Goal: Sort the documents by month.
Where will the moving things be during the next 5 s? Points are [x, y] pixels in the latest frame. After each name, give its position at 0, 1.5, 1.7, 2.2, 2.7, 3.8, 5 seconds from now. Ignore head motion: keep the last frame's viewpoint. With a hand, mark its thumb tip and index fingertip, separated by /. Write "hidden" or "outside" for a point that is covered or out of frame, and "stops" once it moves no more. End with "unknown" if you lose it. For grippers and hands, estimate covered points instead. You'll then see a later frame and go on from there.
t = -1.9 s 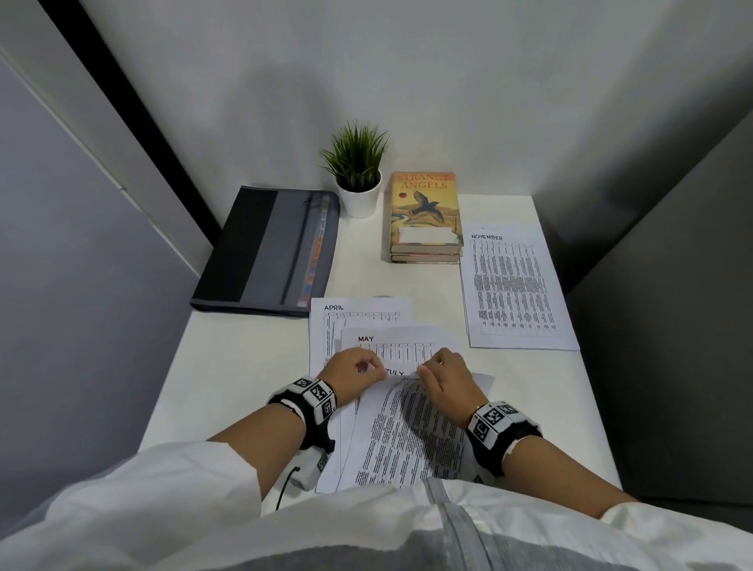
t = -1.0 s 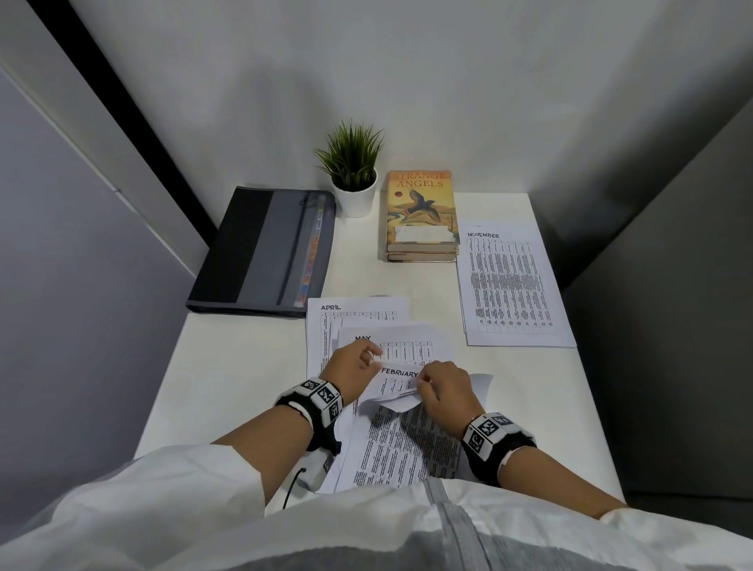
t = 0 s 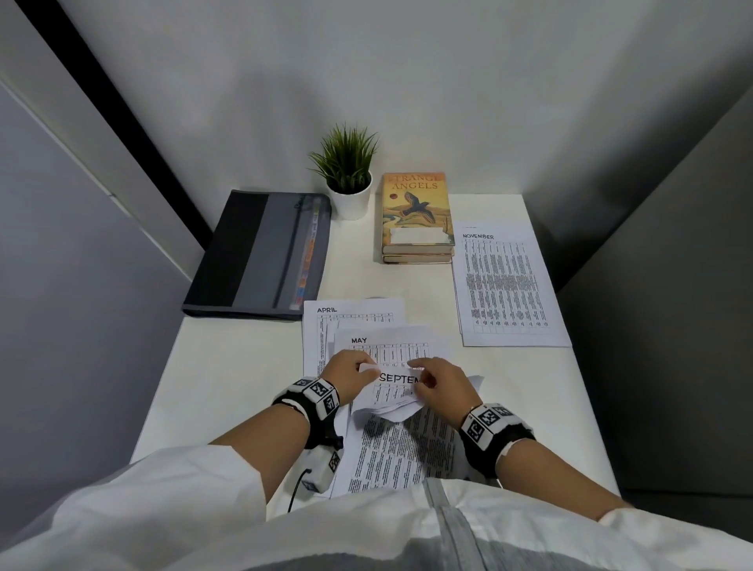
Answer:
left hand: [377, 368]/[375, 371] [359, 360]/[358, 363] [365, 363]/[363, 366] [351, 349]/[349, 344] [368, 349]/[356, 348] [365, 362]/[355, 367] [358, 355]/[347, 365]
right hand: [417, 384]/[408, 368] [395, 379]/[394, 377] [397, 383]/[391, 373] [390, 387]/[387, 382] [394, 388]/[395, 384] [394, 390]/[396, 385] [397, 389]/[401, 387]

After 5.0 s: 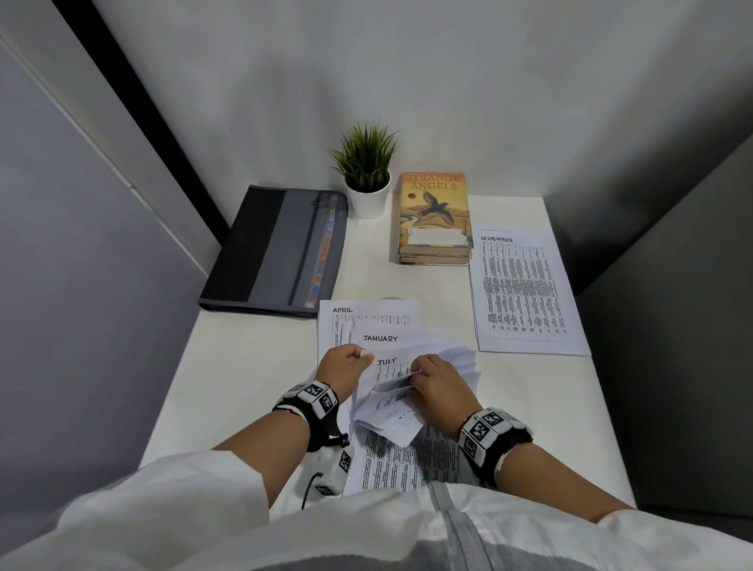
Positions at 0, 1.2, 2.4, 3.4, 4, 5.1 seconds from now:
left hand: [372, 357]/[361, 366] [366, 352]/[361, 339] [393, 352]/[380, 351] [356, 334]/[353, 337] [384, 364]/[373, 355] [382, 354]/[376, 354]
right hand: [411, 393]/[416, 391] [409, 389]/[409, 389] [403, 388]/[406, 389] [413, 360]/[414, 363] [416, 366]/[413, 362] [416, 380]/[413, 369]

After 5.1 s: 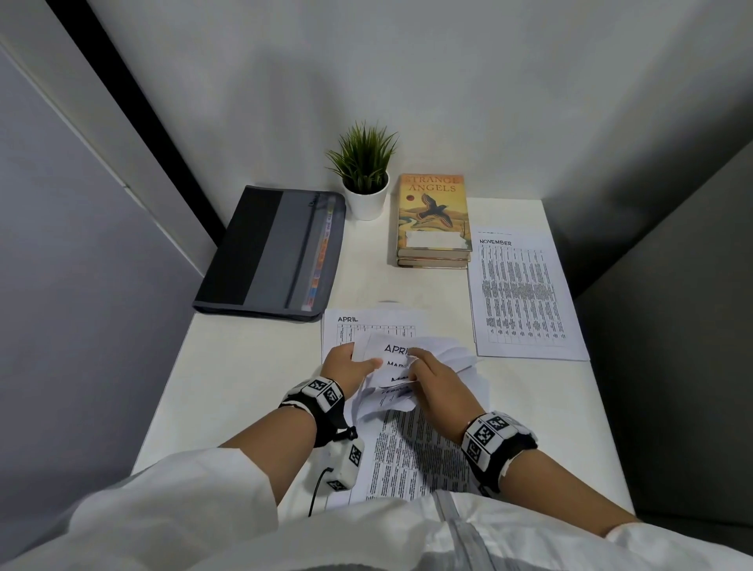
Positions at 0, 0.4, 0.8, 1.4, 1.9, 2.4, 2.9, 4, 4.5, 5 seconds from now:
left hand: [380, 358]/[373, 358] [376, 349]/[365, 364] [372, 346]/[359, 361] [371, 348]/[359, 362] [373, 348]/[355, 361] [374, 347]/[360, 362] [376, 349]/[367, 363] [385, 359]/[368, 325] [378, 337]/[374, 341] [385, 323]/[384, 332]
right hand: [414, 385]/[411, 374] [416, 383]/[414, 376] [417, 385]/[413, 380] [416, 382]/[411, 374] [417, 384]/[412, 376] [417, 383]/[413, 377] [417, 382]/[413, 377] [417, 378]/[412, 374] [418, 378]/[414, 374] [419, 347]/[423, 344]

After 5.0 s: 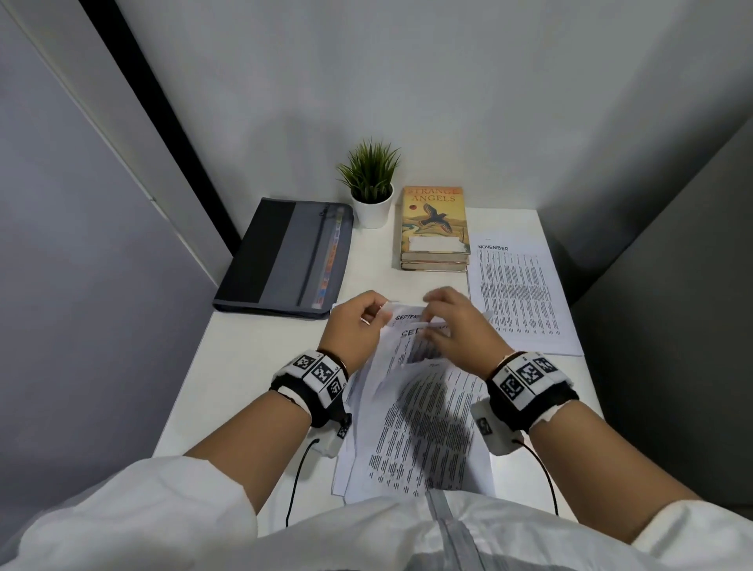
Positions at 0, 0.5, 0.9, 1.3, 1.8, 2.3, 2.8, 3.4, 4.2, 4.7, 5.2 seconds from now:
sheets headed September: [406, 341] [408, 280] [413, 238] [429, 263] [419, 217] [540, 292] [524, 300] stops
left hand: [389, 310]/[388, 318] [377, 242]/[374, 243] [364, 211]/[364, 213] [384, 257]/[378, 248] [376, 236]/[374, 244] [412, 389]/[420, 335] [392, 398]/[393, 346] [396, 379]/[390, 373] [369, 372]/[391, 374] [378, 350]/[381, 351] [391, 368]/[388, 356]
right hand: [420, 331]/[422, 329] [420, 237]/[422, 238] [466, 228]/[506, 203] [460, 277]/[458, 266] [457, 296]/[463, 299] [553, 356]/[555, 355] [537, 360]/[541, 364] [427, 356]/[421, 344] [421, 378]/[418, 373] [422, 359]/[411, 354] [417, 370]/[409, 367]

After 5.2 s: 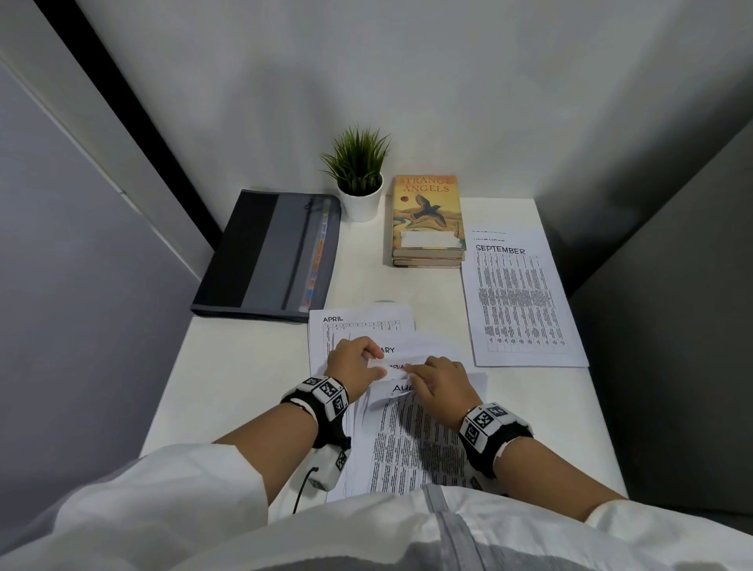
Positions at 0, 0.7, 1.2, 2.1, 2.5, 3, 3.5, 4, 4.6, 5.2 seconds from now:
left hand: [385, 371]/[381, 358] [367, 356]/[363, 348] [368, 365]/[355, 376] [377, 363]/[367, 376] [377, 370]/[372, 373] [378, 368]/[371, 373] [376, 368]/[369, 376] [370, 363]/[353, 376] [373, 362]/[365, 378] [373, 365]/[366, 376]
right hand: [412, 373]/[404, 368] [418, 366]/[422, 387] [412, 375]/[399, 357] [413, 372]/[415, 384] [415, 373]/[405, 366] [417, 370]/[406, 373] [420, 370]/[409, 368] [413, 390]/[413, 390] [408, 393]/[406, 390] [410, 398]/[412, 394]

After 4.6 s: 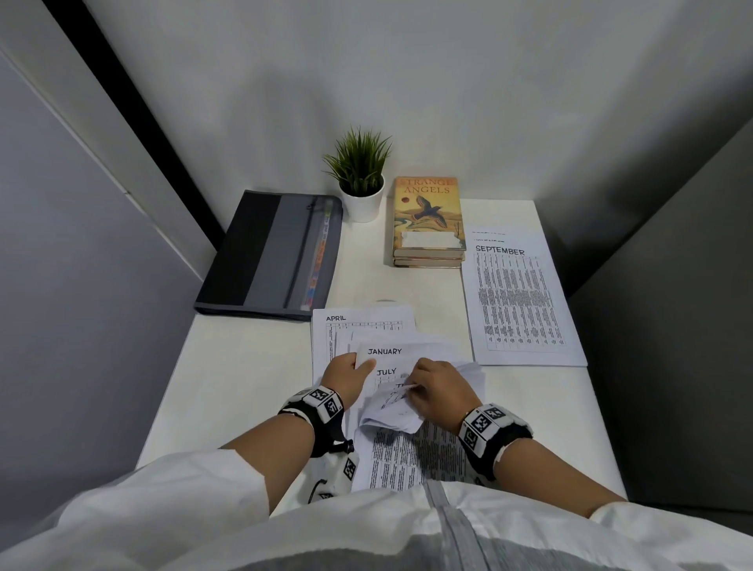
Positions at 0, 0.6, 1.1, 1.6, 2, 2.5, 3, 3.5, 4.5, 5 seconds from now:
left hand: [373, 360]/[366, 376] [373, 363]/[367, 374] [379, 369]/[371, 372] [378, 366]/[373, 368] [380, 370]/[375, 367] [372, 381]/[370, 389] [361, 362]/[346, 345] [378, 364]/[372, 370] [378, 361]/[373, 363] [382, 364]/[374, 371]

